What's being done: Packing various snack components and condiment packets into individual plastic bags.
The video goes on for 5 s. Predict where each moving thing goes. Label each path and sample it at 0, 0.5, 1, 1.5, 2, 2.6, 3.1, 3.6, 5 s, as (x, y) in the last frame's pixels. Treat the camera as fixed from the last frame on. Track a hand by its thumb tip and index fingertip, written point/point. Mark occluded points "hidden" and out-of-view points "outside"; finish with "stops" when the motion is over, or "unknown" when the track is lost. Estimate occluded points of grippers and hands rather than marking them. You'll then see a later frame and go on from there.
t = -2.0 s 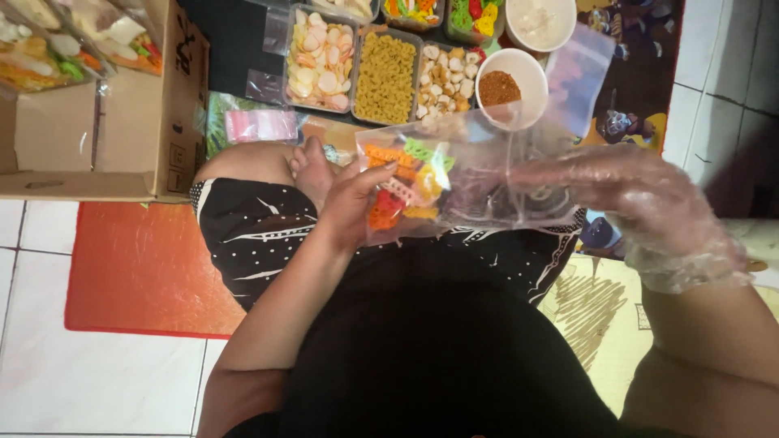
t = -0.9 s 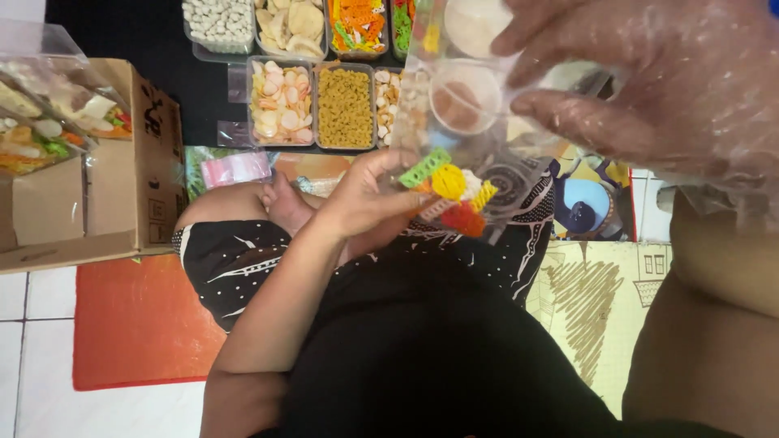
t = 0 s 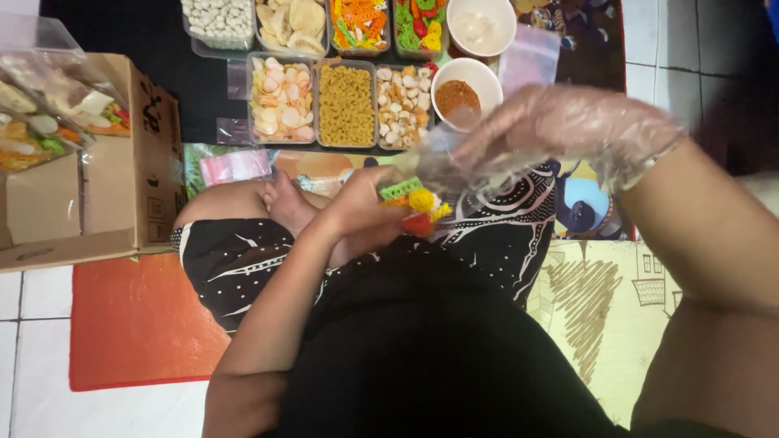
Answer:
clear plastic bag of colorful crackers: (448, 180) (442, 197) (435, 201) (430, 206) (425, 208) (418, 207) stops
left hand: (401, 212)/(402, 200) (414, 211)/(413, 204) (407, 207)/(410, 206) (404, 215)/(406, 213) (396, 200)/(390, 217) (395, 215)/(391, 216) (387, 224)/(390, 216) (391, 214)/(386, 203) (389, 208)/(384, 202)
right hand: (500, 168)/(466, 152) (458, 203)/(420, 201) (454, 201)/(427, 188) (453, 213)/(423, 196) (441, 182)/(408, 187) (435, 217)/(402, 204) (410, 212)/(393, 197) (419, 194)/(415, 174) (430, 191)/(415, 181)

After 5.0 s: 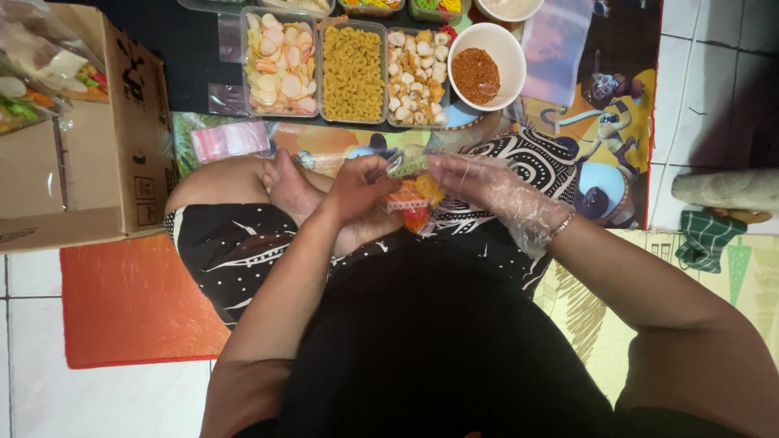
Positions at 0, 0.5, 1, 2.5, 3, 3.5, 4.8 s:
clear plastic bag of colorful crackers: (428, 189) (427, 189) (429, 187) (427, 186) (433, 187) (431, 178) (399, 134)
left hand: (398, 189)/(394, 182) (401, 193)/(398, 184) (401, 192)/(399, 183) (402, 188)/(396, 182) (401, 188)/(390, 187) (399, 207)/(392, 186) (346, 171)/(337, 127)
right hand: (446, 176)/(429, 163) (441, 185)/(426, 165) (467, 158)/(427, 158) (441, 148)/(435, 153) (444, 171)/(416, 160) (491, 139)/(442, 165) (453, 140)/(428, 127)

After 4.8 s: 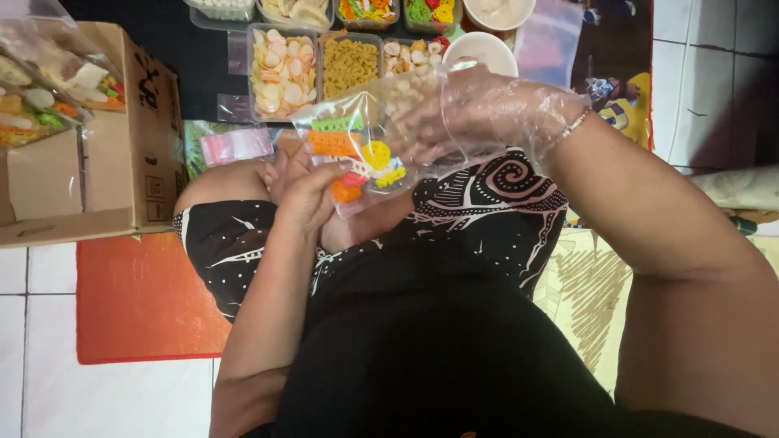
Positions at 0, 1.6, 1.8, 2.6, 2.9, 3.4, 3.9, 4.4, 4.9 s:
clear plastic bag of colorful crackers: (392, 136) (388, 167) (385, 167) (380, 163) (381, 161) (371, 157) (370, 164) (370, 159) (368, 151)
left hand: (343, 174)/(334, 133) (349, 174)/(332, 159) (349, 173)/(331, 157) (348, 167)/(339, 151) (352, 167)/(342, 155) (336, 164)/(321, 145) (332, 167)/(314, 149) (319, 160)/(318, 153) (318, 142)/(309, 143)
right hand: (441, 140)/(417, 129) (414, 171)/(389, 182) (408, 176)/(390, 183) (396, 156)/(380, 166) (384, 167)/(380, 169) (405, 151)/(385, 146) (401, 163)/(377, 158) (417, 137)/(394, 133) (395, 132)/(363, 131)

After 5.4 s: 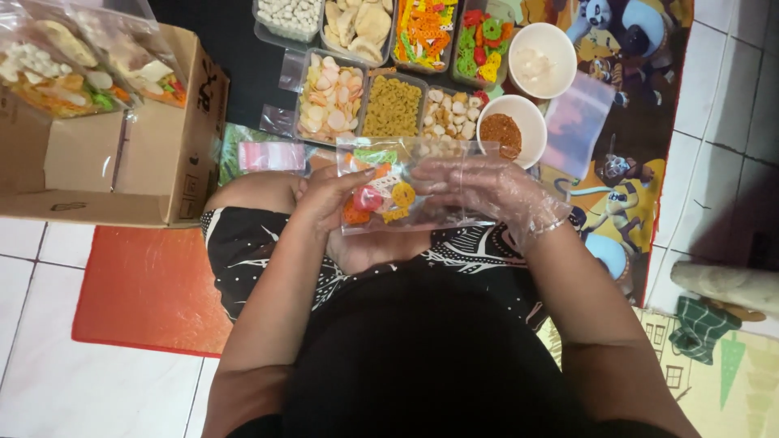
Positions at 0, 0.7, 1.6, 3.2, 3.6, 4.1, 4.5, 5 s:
clear plastic bag of colorful crackers: (417, 185) (395, 160) (379, 181) (377, 186) (373, 179) (368, 166) (377, 175) (383, 179)
left hand: (370, 172)/(367, 170) (331, 151)/(333, 137) (328, 175)/(327, 164) (330, 164)/(333, 168) (325, 165)/(321, 153) (331, 187)/(316, 156) (338, 186)/(325, 157) (345, 206)/(330, 165)
right hand: (453, 175)/(427, 164) (446, 149)/(436, 143) (409, 178)/(386, 165) (403, 178)/(361, 159) (411, 179)/(392, 175) (426, 185)/(382, 162) (434, 196)/(358, 165) (417, 204)/(367, 172)

